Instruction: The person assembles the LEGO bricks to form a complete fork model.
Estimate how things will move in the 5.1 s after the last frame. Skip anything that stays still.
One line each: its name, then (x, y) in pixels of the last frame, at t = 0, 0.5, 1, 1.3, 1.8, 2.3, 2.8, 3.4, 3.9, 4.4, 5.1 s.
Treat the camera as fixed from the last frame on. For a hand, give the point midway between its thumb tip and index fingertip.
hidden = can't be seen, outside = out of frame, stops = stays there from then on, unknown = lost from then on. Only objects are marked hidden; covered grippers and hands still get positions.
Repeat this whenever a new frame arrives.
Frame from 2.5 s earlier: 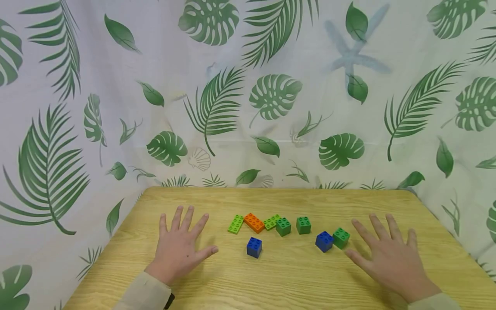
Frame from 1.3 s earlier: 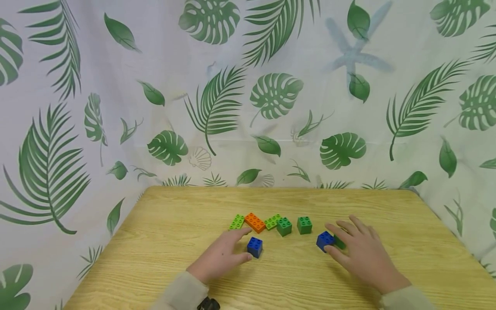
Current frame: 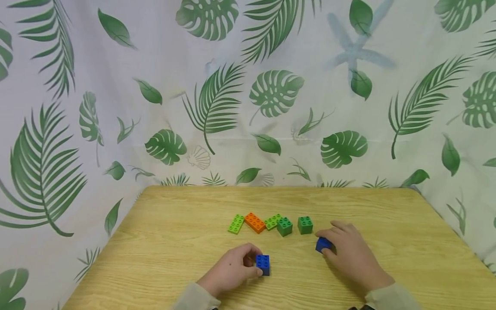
blue square brick: (263, 264) (264, 268) (267, 276) (267, 277) (268, 281) stops
blue square brick: (323, 245) (308, 256) (289, 261) (280, 266) (274, 270) (272, 270) stops
left hand: (270, 254) (272, 257) (274, 265) (274, 266) (274, 267) (274, 268) (274, 267) (274, 268) (275, 258) stops
right hand: (320, 234) (305, 244) (289, 247) (282, 252) (276, 258) stops

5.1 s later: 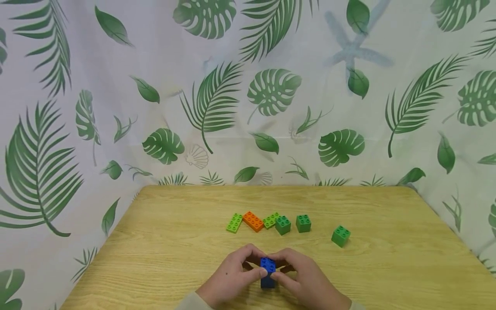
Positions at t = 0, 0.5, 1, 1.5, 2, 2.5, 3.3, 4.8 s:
blue square brick: (267, 282) (268, 282) (267, 282) (268, 283) (257, 277) (229, 263) (194, 232) hidden
blue square brick: (267, 267) (268, 266) (267, 267) (269, 268) (258, 264) (228, 251) (192, 221) (178, 214)
left hand: (273, 253) (274, 253) (273, 254) (275, 256) (266, 250) (238, 237) (204, 210) (219, 203)
right hand: (273, 254) (273, 255) (273, 254) (274, 254) (274, 255) (275, 258) (276, 258) (270, 233)

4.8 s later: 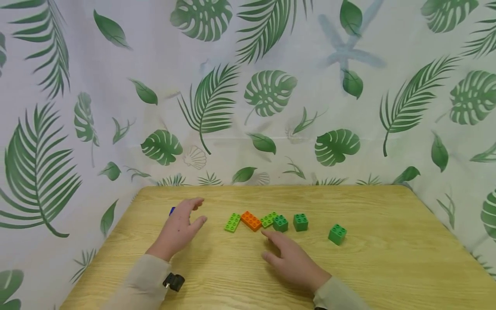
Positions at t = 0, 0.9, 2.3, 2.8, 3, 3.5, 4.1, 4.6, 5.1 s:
lime green flat brick: (233, 222) (232, 223) (236, 248) (249, 261) (253, 265) (259, 273) stops
lime green flat brick: (269, 220) (269, 220) (276, 241) (285, 257) (288, 264) (285, 275) stops
left hand: (217, 203) (246, 222) (242, 242) (254, 253) (258, 257) (263, 264) stops
right hand: (268, 233) (276, 216) (284, 234) (291, 248) (294, 256) (292, 265) (291, 265) (295, 251) (329, 218)

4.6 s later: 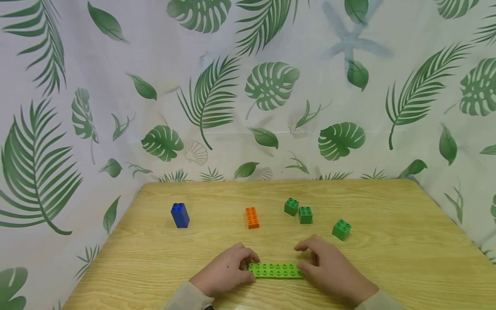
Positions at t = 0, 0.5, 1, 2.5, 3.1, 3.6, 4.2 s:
green square brick: (341, 229) (341, 229) (341, 229) (316, 247) (299, 265) (296, 266) (294, 264)
right hand: (298, 247) (333, 214) (343, 215) (318, 234) (300, 252) (297, 253) (295, 252)

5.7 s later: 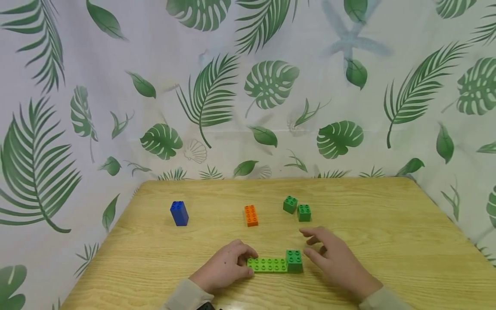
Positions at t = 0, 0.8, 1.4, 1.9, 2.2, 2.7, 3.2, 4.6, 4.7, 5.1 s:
green square brick: (304, 213) (304, 213) (303, 217) (298, 224) (291, 228) (280, 250) (275, 259) stops
right hand: (303, 231) (305, 205) (304, 209) (301, 212) (294, 217) (283, 237) (279, 247) stops

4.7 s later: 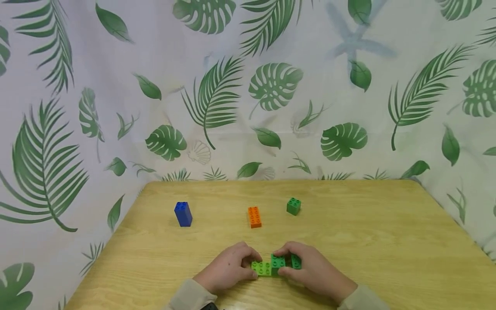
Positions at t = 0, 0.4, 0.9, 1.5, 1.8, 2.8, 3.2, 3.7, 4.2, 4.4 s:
green square brick: (294, 206) (294, 206) (294, 206) (294, 206) (294, 206) (291, 210) (285, 216) (276, 221) (267, 232) (263, 242)
left hand: (267, 258) (267, 258) (267, 258) (268, 246) (279, 216) (296, 205) (290, 209) (284, 212) (275, 223) (273, 233)

